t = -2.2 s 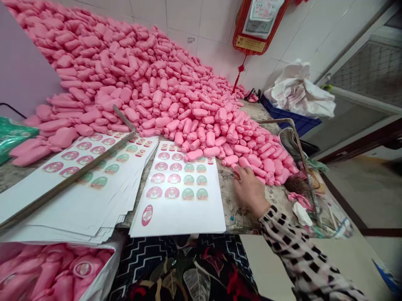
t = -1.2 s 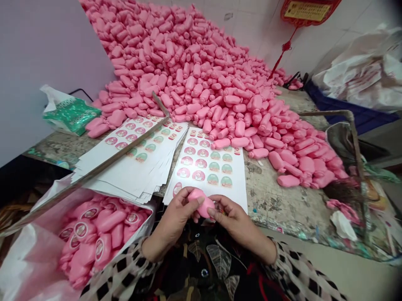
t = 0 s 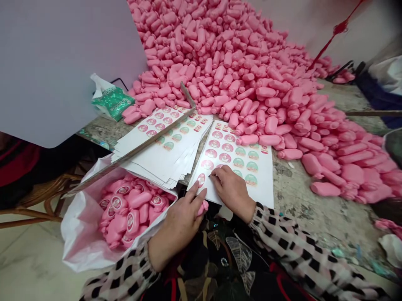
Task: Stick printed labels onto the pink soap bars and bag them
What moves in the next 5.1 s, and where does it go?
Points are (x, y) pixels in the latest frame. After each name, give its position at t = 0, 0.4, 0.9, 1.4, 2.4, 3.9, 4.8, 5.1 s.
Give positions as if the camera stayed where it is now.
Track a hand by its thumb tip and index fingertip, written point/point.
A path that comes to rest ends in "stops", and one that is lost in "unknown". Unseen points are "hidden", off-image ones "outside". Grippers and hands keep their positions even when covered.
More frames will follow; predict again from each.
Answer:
pink soap bar: (202, 207) (206, 207) (208, 208) (211, 207) (210, 209) (201, 189) stops
pink oval label: (201, 180) (201, 180) (201, 180) (201, 180) (200, 180) (197, 191) (196, 185) (198, 188)
left hand: (200, 209)/(206, 191) (199, 208)/(207, 190) (202, 206)/(209, 188) (201, 206)/(209, 188) (201, 207)/(209, 189) (191, 170)/(204, 177) (197, 182)/(200, 180) (185, 171)/(203, 181)
right hand: (214, 176)/(212, 177) (211, 176)/(211, 178) (211, 177)/(211, 179) (209, 182)/(209, 185) (201, 177)/(210, 179) (198, 193)/(205, 196) (200, 195)/(203, 197) (206, 187)/(213, 181)

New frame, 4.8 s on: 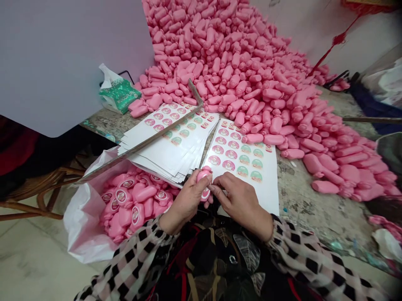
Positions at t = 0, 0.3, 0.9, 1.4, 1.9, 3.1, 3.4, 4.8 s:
pink soap bar: (205, 182) (207, 182) (160, 186) (119, 190) (119, 190) (119, 190) (119, 190) hidden
printed label sheet: (242, 163) (242, 163) (242, 163) (240, 162) (244, 154) (184, 150) (177, 148) hidden
pink oval label: (204, 180) (206, 183) (157, 187) (119, 190) (119, 190) (119, 190) (119, 190) hidden
small thin metal pick: hidden hidden (246, 195) (249, 198) (254, 199) (228, 166) (221, 156) hidden
left hand: (211, 174)/(211, 174) (200, 163)/(215, 174) unknown
right hand: (213, 187)/(214, 190) (219, 179)/(224, 175) (237, 195)/(238, 196) (245, 204)/(249, 182) (254, 199)/(243, 195) (227, 157)/(227, 167) (210, 159)/(217, 166) unknown

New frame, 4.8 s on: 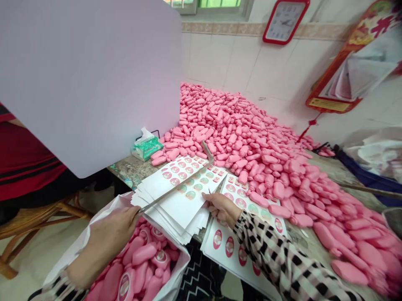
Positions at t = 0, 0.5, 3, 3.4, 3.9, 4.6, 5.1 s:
left hand: (139, 214)/(140, 211) (192, 221)/(194, 207) unknown

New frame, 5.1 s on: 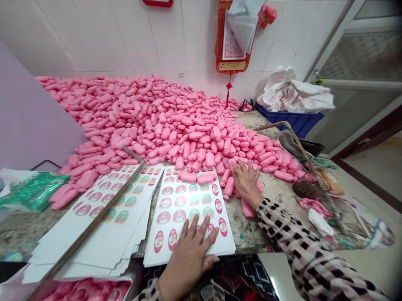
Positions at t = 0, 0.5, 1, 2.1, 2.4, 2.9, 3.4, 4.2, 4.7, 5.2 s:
pink soap bar: hidden hidden hidden hidden hidden hidden hidden (200, 196) (201, 197) (196, 216)
left hand: (214, 258)/(218, 230) (216, 263)/(218, 230) (215, 264)/(218, 230) (215, 263)/(217, 230) (209, 241)/(216, 230) (214, 256)/(217, 231) (217, 260)/(218, 230) (219, 263)/(219, 230) (196, 215)/(198, 206) (189, 203)/(198, 203)
right hand: (236, 174)/(231, 163) (182, 165)/(175, 158) (178, 160)/(172, 157) (178, 156)/(175, 151) (155, 163)/(153, 162) (175, 157)/(175, 156) (185, 167)/(179, 165) (203, 201)/(198, 195) (202, 206)/(200, 194) (220, 200)/(218, 197)

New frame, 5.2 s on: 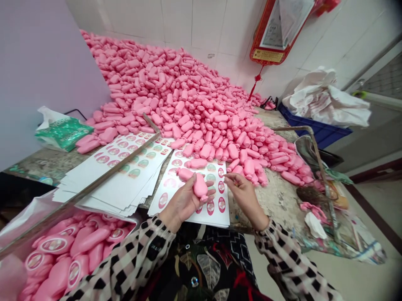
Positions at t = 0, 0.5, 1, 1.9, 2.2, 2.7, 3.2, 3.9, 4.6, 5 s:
pink soap bar: (200, 186) (198, 182) (198, 190) (207, 189) (219, 184) stops
left hand: (197, 174)/(204, 178) (200, 176)/(201, 172) (202, 189)/(199, 181) (215, 196)/(212, 193) (218, 187)/(221, 180) (223, 189)/(224, 175) (222, 191)/(223, 179) stops
right hand: (225, 179)/(223, 177) (210, 190)/(210, 185) (209, 194)/(206, 189) unknown

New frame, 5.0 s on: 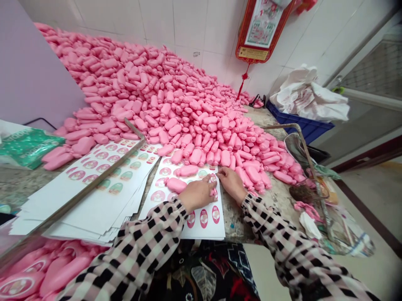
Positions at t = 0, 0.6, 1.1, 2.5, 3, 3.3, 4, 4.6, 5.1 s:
pink soap bar: (214, 193) (212, 193) (213, 193) (197, 192) (197, 194) (197, 196) (200, 193) (172, 225) outside
pink oval label: (214, 179) (212, 178) (213, 178) (200, 196) (199, 196) (198, 198) (200, 194) (173, 227) outside
small thin metal pick: hidden hidden hidden hidden hidden hidden (208, 195) (224, 194) hidden
left hand: (216, 200)/(216, 185) (215, 202)/(218, 186) (216, 203)/(219, 189) (188, 172)/(205, 178) (190, 172)/(208, 178) (198, 177)/(208, 180) (201, 177)/(201, 182) (182, 216)/(183, 207) (26, 279)/(27, 272)
right hand: (218, 174)/(218, 176) (218, 178)/(219, 178) (216, 176)/(219, 178) (205, 191)/(211, 194) (204, 191)/(209, 195) (204, 191)/(209, 195) (201, 198)/(209, 189) (220, 198)/(222, 196) (250, 203)/(242, 194)

